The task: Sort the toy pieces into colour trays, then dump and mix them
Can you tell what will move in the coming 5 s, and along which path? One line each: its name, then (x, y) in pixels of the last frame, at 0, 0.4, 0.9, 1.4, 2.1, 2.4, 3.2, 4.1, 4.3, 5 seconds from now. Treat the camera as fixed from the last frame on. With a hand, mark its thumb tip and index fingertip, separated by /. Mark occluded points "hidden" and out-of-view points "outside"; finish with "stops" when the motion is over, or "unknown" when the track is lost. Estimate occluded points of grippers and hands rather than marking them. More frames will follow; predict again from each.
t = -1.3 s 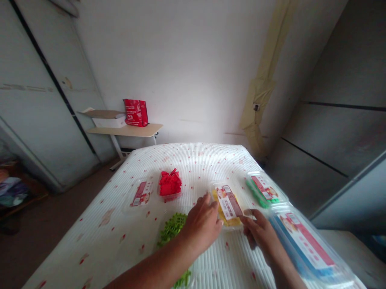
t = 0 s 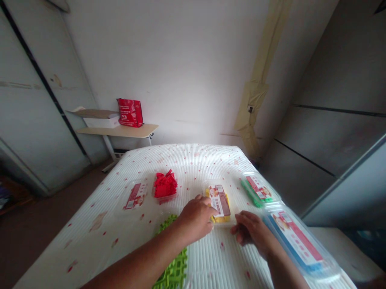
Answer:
clear tray of yellow pieces with labelled lid: (219, 205) (220, 204) (218, 204) (213, 202) (209, 190) stops
plain clear plastic lid: hidden hidden hidden hidden (128, 266) (124, 264) (117, 256) (175, 234) (176, 237) (175, 238)
left hand: (211, 225)/(220, 216) (208, 208)/(216, 200) (203, 193)/(204, 185) (190, 190)/(193, 183) outside/(116, 251) outside/(110, 245) (87, 251)/(86, 261) (157, 226)/(155, 224) (157, 228)/(157, 225) (160, 207)/(158, 215)
right hand: (234, 214)/(237, 223) (233, 194)/(233, 191) (228, 189)/(227, 187) (222, 192)/(224, 196) (221, 184)/(224, 179) (186, 216)/(188, 208) (193, 208)/(195, 200) (192, 206)/(190, 198) (194, 210)/(190, 202) (194, 209)/(191, 203)

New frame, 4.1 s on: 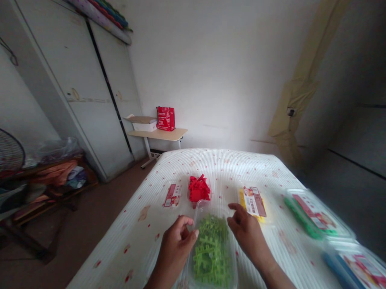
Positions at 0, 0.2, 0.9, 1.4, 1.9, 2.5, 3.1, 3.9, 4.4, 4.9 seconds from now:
plain clear plastic lid: (213, 245) (213, 247) (212, 248) (212, 249) (211, 248) (209, 249) (212, 243) (215, 238) (205, 248) (209, 250)
left hand: (196, 231)/(193, 229) (195, 233)/(194, 230) (198, 212)/(196, 219) (198, 210)/(195, 219) (197, 210)/(194, 219) (195, 210)/(196, 207) (194, 211)/(197, 207) (195, 264)/(184, 231) (192, 217)/(191, 220) (195, 217)/(193, 222)
right hand: (231, 218)/(227, 208) (232, 222)/(227, 213) (232, 222)/(227, 213) (231, 222)/(227, 214) (228, 220)/(231, 226) (226, 221)/(224, 214) (221, 211)/(216, 207) (239, 220)/(237, 207) (218, 214)/(216, 210) (224, 212)/(214, 211)

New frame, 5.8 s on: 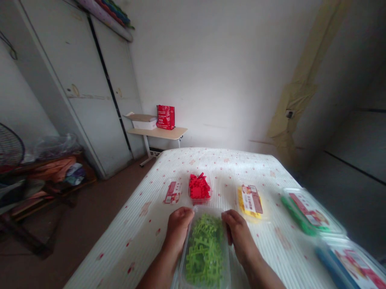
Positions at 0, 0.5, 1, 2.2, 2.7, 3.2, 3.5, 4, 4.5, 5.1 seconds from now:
clear tray of lime green pieces: (205, 249) (202, 243) (203, 244) (213, 241) (229, 227) (225, 195) stops
plain clear plastic lid: (206, 246) (204, 242) (204, 242) (216, 238) (232, 223) (240, 209) (222, 249) (236, 221) (210, 238) (205, 240)
clear tray of red pieces: (200, 188) (200, 188) (200, 188) (200, 188) (200, 188) (199, 188) (199, 187) (187, 214) (202, 241) (203, 242)
left hand: (194, 212)/(192, 216) (191, 209)/(190, 214) (192, 209)/(191, 212) (194, 214)/(196, 215) (211, 211)/(213, 205) (192, 191)/(190, 188) (190, 193)/(191, 191) (173, 217)/(174, 213) (184, 244)/(184, 235) (186, 233)/(186, 226)
right hand: (223, 214)/(226, 223) (221, 211)/(222, 222) (221, 226)/(222, 228) (229, 218)/(231, 230) (246, 210)/(246, 218) (251, 201)/(252, 208) (250, 244)/(251, 255) (243, 208)/(246, 219) (228, 222)/(228, 212) (220, 226)/(219, 211)

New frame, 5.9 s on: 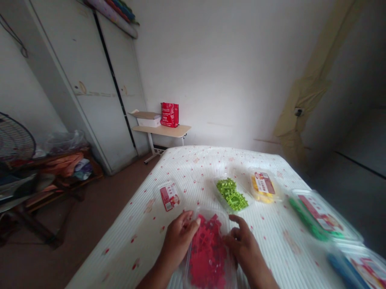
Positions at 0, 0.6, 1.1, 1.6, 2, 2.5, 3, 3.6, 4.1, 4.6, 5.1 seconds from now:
plain clear plastic lid: (210, 250) (211, 248) (211, 249) (211, 250) (211, 252) (212, 253) (212, 252) (209, 253) (210, 248) (192, 211) (201, 207)
clear tray of red pieces: (207, 252) (209, 251) (209, 252) (209, 252) (209, 253) (209, 255) (209, 254) (208, 255) (208, 249) (191, 213) (195, 209)
clear lid with red and white label: (169, 196) (169, 196) (169, 196) (169, 196) (169, 196) (169, 196) (169, 196) (169, 196) (167, 192) (157, 176) (190, 174)
left hand: (198, 221)/(196, 217) (200, 213)/(201, 216) (201, 214)/(201, 215) (199, 215)/(200, 212) (200, 214)/(201, 213) (200, 213)/(200, 212) (201, 215)/(199, 211) (197, 212)/(197, 210) (175, 211)/(178, 210) (158, 190)/(160, 186) (164, 178)/(166, 175)
right hand: (226, 233)/(229, 219) (227, 224)/(226, 226) (228, 228)/(229, 228) (227, 228)/(230, 228) (227, 229)/(230, 228) (228, 225)/(229, 228) (227, 229)/(229, 227) (227, 225)/(229, 231) (226, 235)/(231, 245) (205, 203)/(208, 213) (245, 216)/(241, 204)

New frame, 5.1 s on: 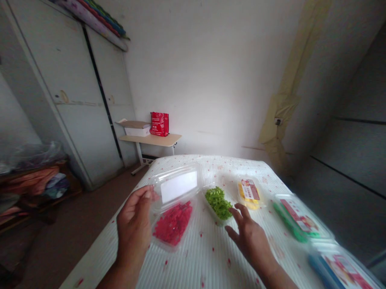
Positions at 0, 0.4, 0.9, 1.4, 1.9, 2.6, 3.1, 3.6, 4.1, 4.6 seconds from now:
clear tray of lime green pieces: (218, 204) (222, 223) (227, 236) (222, 233) (222, 233) (223, 236) stops
clear lid with red and white label: (177, 185) (198, 195) (225, 217) (225, 228) stops
left hand: (150, 192)/(152, 188) (180, 196)/(180, 193) (222, 252)/(234, 244) (243, 267)/(242, 264) (204, 232)/(207, 215) (206, 228)/(205, 210) (210, 226)/(208, 214) (210, 227)/(206, 216) (212, 242)/(202, 220) (211, 247)/(204, 236)
right hand: (232, 226)/(229, 213) (231, 250)/(227, 250) (249, 251)/(245, 252) (238, 226)/(234, 218) (238, 224)/(232, 216) (235, 223)/(235, 226) (238, 223)/(240, 229) (236, 225)/(238, 227) stops

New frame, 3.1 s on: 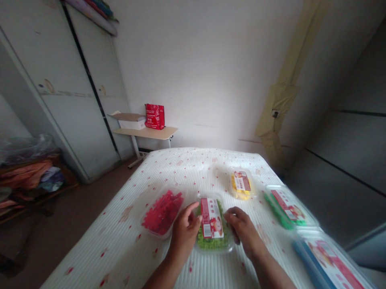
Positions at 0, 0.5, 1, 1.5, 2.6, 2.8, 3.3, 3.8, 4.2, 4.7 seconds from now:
clear tray of lime green pieces: (212, 226) (213, 225) (212, 225) (212, 225) (215, 231) (216, 235) (217, 239) stops
clear lid with red and white label: (212, 219) (212, 219) (212, 219) (212, 220) (215, 225) (215, 227) (217, 231) stops
left hand: (199, 216)/(198, 204) (199, 217)/(196, 207) (200, 231)/(192, 210) (198, 235)/(193, 225) (198, 236)/(202, 220) (202, 223)/(206, 218) (215, 226)/(211, 209) stops
right hand: (226, 213)/(228, 218) (224, 215)/(227, 216) (225, 214)/(227, 214) (224, 214)/(226, 216) (231, 224)/(234, 221) (231, 228)/(235, 225) (225, 208)/(229, 210) (219, 201)/(225, 206) (219, 202)/(224, 207) (212, 203)/(215, 205)

